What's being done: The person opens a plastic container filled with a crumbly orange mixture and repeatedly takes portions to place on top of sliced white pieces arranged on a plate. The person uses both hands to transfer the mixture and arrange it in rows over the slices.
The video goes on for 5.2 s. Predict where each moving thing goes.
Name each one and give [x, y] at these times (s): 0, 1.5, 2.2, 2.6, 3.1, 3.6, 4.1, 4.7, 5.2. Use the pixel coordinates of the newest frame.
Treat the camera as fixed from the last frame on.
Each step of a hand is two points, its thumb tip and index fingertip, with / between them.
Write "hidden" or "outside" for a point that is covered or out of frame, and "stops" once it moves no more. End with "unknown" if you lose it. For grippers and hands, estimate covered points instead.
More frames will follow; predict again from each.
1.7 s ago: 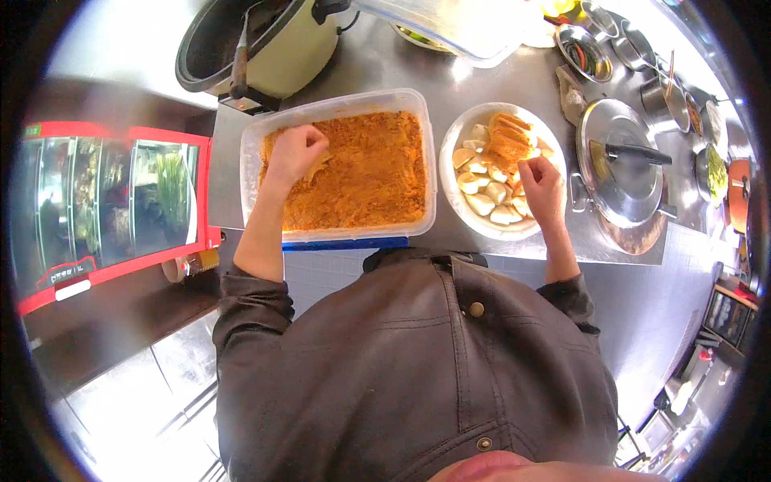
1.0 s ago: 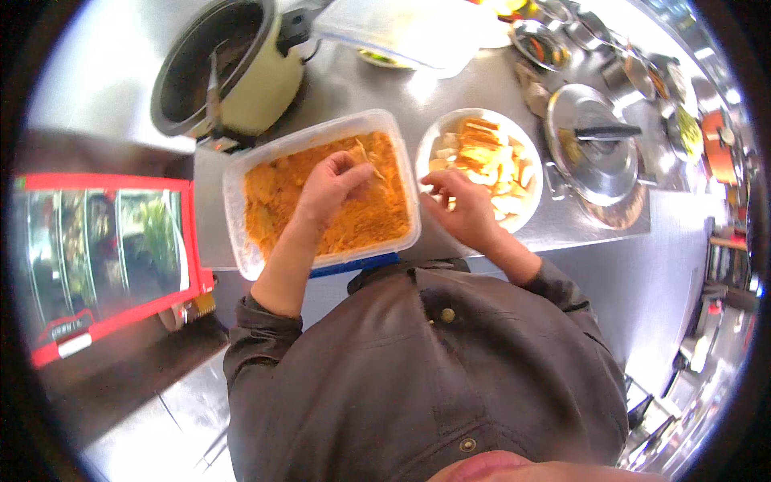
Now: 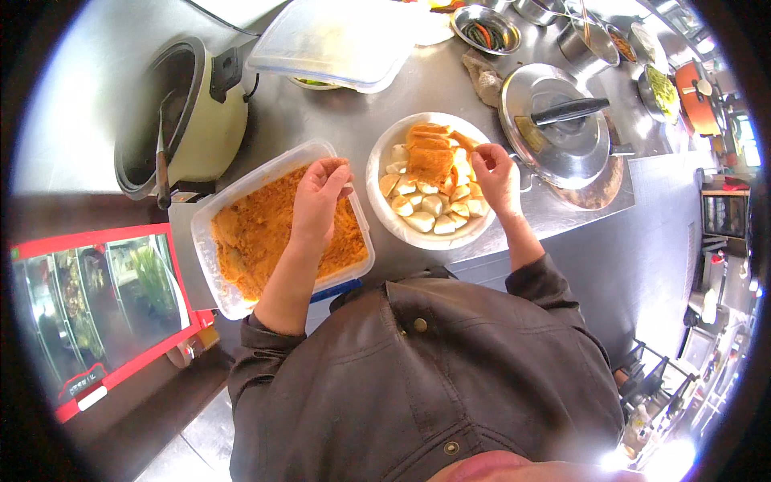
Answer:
orange coated meat slice: hidden hidden [232, 216] [254, 206] [258, 208] [222, 220] [414, 184] [430, 170] [432, 170]
left hand: [343, 167]/[345, 163] [240, 189]/[243, 185] [237, 227]/[227, 230] [253, 213]/[247, 213] [268, 218]/[250, 216] [205, 227]/[209, 219] [395, 192]/[394, 179] [415, 170]/[406, 163] [401, 175]/[391, 158]
right hand: [473, 155]/[476, 152] [474, 147]/[476, 133] [417, 181]/[414, 171] [403, 202]/[399, 193] [427, 205]/[425, 198] [418, 209]/[415, 202] [431, 198]/[430, 179] [446, 175]/[450, 168] [446, 178]/[452, 169]

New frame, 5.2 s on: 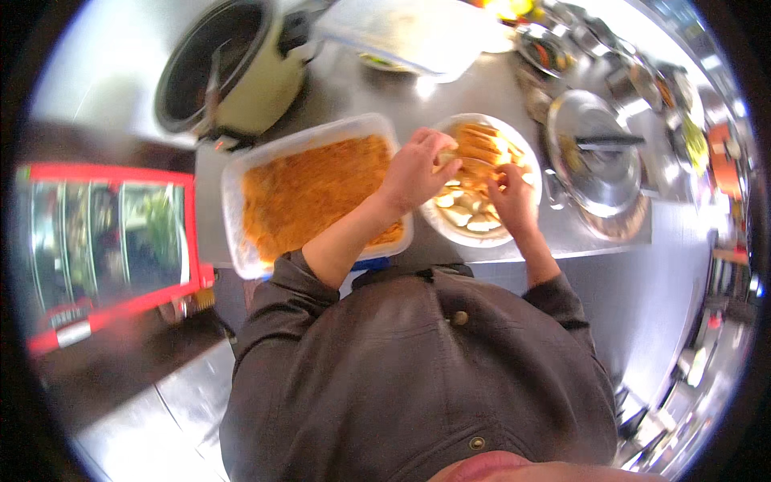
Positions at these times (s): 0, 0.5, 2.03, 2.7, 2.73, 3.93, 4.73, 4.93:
orange coated meat slice: hidden hidden [326, 190] [348, 204] [348, 205] [487, 149] [467, 174] [480, 176]
orange coated meat slice: hidden hidden [321, 185] [338, 191] [337, 192] [410, 200] [431, 196] [448, 192]
left hand: [452, 166]/[445, 148] [239, 218]/[230, 214] [315, 196]/[316, 185] [336, 204]/[326, 191] [336, 205]/[326, 193] [395, 190]/[392, 185] [408, 192]/[414, 183] [422, 186]/[426, 178]
right hand: [489, 180]/[496, 173] [307, 199]/[307, 192] [344, 193]/[342, 176] [357, 202]/[359, 204] [357, 203]/[359, 206] [511, 158]/[509, 147] [480, 176]/[481, 175] [489, 172]/[493, 168]

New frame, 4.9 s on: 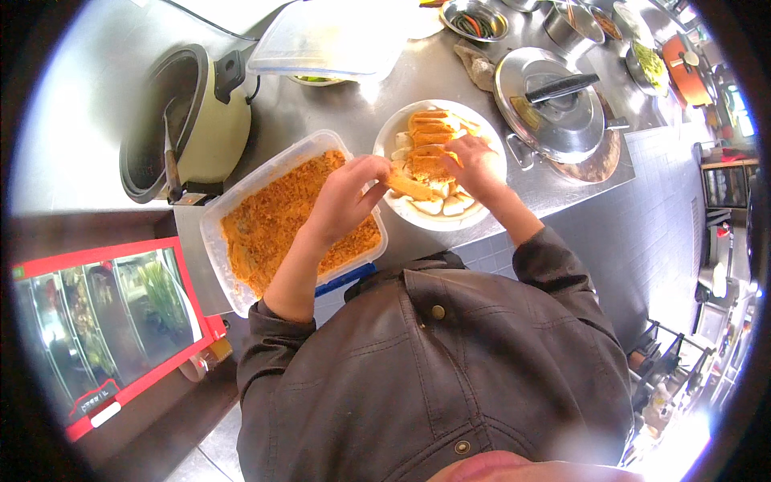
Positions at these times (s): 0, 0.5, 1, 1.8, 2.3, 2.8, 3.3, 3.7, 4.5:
orange coated meat slice: [407, 186] [440, 171] [437, 178] [435, 176] [439, 172] stops
left hand: [381, 187]/[381, 179] [425, 176]/[420, 161] [425, 180]/[421, 170] [420, 176]/[410, 167] [423, 176]/[417, 167] [422, 181]/[419, 176] [427, 184]/[420, 174] [428, 186]/[421, 175] [386, 194]/[378, 180]
right hand: [447, 154]/[450, 148] [463, 179]/[462, 169] [455, 175]/[455, 169] [451, 173]/[457, 165] [444, 192]/[451, 185] [432, 205]/[438, 195] [430, 207]/[435, 202] [449, 197]/[453, 193] [458, 181]/[468, 182]

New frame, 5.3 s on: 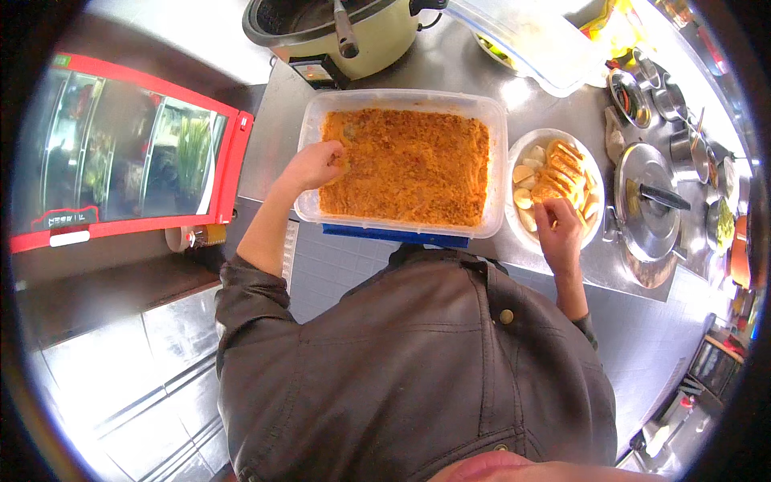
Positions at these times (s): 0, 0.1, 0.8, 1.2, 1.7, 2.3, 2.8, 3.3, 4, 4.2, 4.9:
orange coated meat slice: [339, 163] [364, 157] [558, 212] [541, 210] stops
orange coated meat slice: hidden hidden hidden hidden hidden hidden hidden [428, 153] [420, 150] [423, 153] [392, 156]
left hand: [338, 172]/[337, 156] [361, 162]/[366, 145] [543, 207]/[541, 197] [530, 198]/[525, 192] [538, 189]/[529, 175] [321, 172]/[318, 150] [335, 177]/[332, 152] [445, 163]/[436, 158] [421, 156]/[427, 148] [430, 164]/[432, 152] [405, 158]/[399, 129]
right hand: [539, 206]/[544, 208] [533, 206]/[537, 208] [564, 219]/[559, 221] [549, 216]/[546, 221] [550, 216]/[553, 225] [550, 206]/[550, 208] [547, 210]/[548, 211] [460, 183]/[465, 174] [442, 178]/[456, 150] [443, 173]/[458, 154] [463, 154]/[456, 163]

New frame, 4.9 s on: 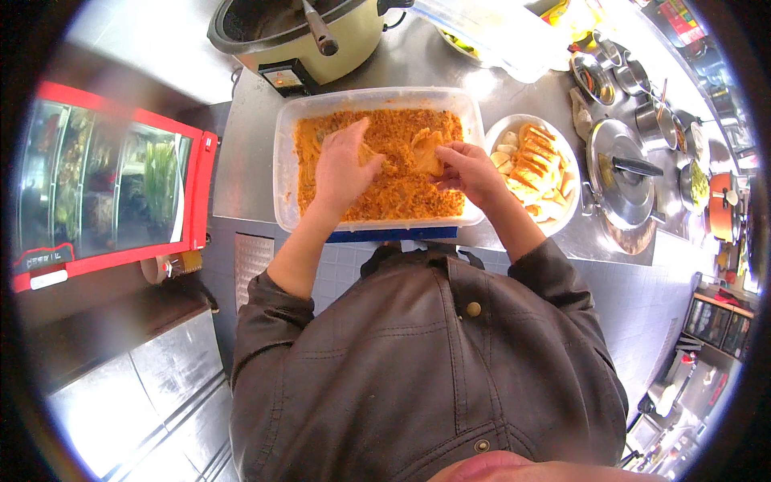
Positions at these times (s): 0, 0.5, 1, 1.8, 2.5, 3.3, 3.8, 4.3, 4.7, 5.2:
orange coated meat slice: [428, 152] [419, 161] [422, 173] [516, 205] [519, 201] [525, 194] stops
orange coated meat slice: [369, 155] [367, 148] [367, 148] [367, 148] [367, 148] [367, 148] [367, 148] [367, 148] [366, 148] [384, 151]
orange coated meat slice: hidden hidden hidden [376, 150] [376, 150] [376, 150] [376, 150] [376, 150] [381, 158] [405, 166]
left hand: [383, 156]/[374, 128] [407, 155]/[408, 156] [410, 157]/[417, 163] [504, 191]/[499, 183] [506, 192]/[507, 180] [514, 189]/[516, 172] [509, 191]/[514, 177] [390, 114]/[382, 104] [363, 157]/[350, 141] [384, 163]/[383, 155]
right hand: [440, 146]/[433, 156] [428, 168]/[432, 154] [429, 179]/[433, 167] [524, 209]/[524, 207] [519, 204]/[531, 204] [526, 197]/[534, 199] [522, 203]/[540, 189] [551, 205]/[560, 197] [512, 196]/[516, 186] [401, 192]/[410, 157]

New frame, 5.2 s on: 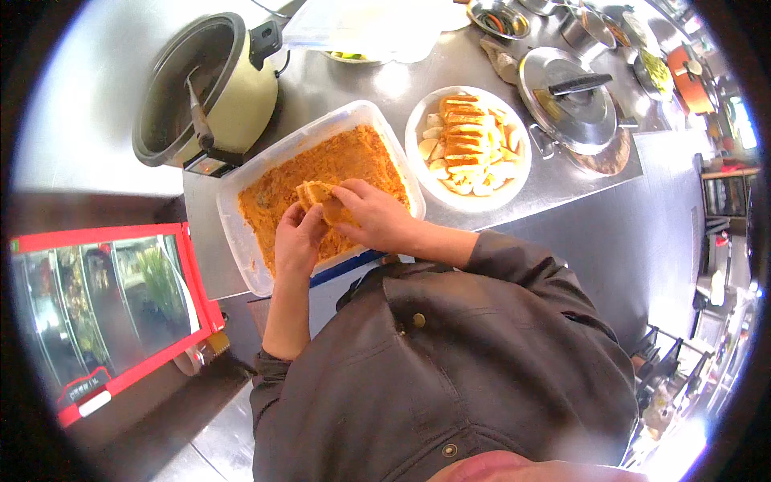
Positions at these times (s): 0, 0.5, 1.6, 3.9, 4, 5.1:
orange coated meat slice: [310, 195] [302, 200] [321, 175] [496, 113] stops
orange coated meat slice: [328, 202] [323, 203] [520, 105] [509, 130] stops
left hand: [316, 205]/[316, 196] [309, 209]/[310, 198] [314, 186]/[308, 176] [485, 121]/[480, 112] [484, 120]/[480, 111] [485, 124]/[488, 102]
right hand: [341, 225]/[336, 188] [333, 223]/[331, 197] [523, 121]/[519, 113] [503, 127]/[506, 124] stops

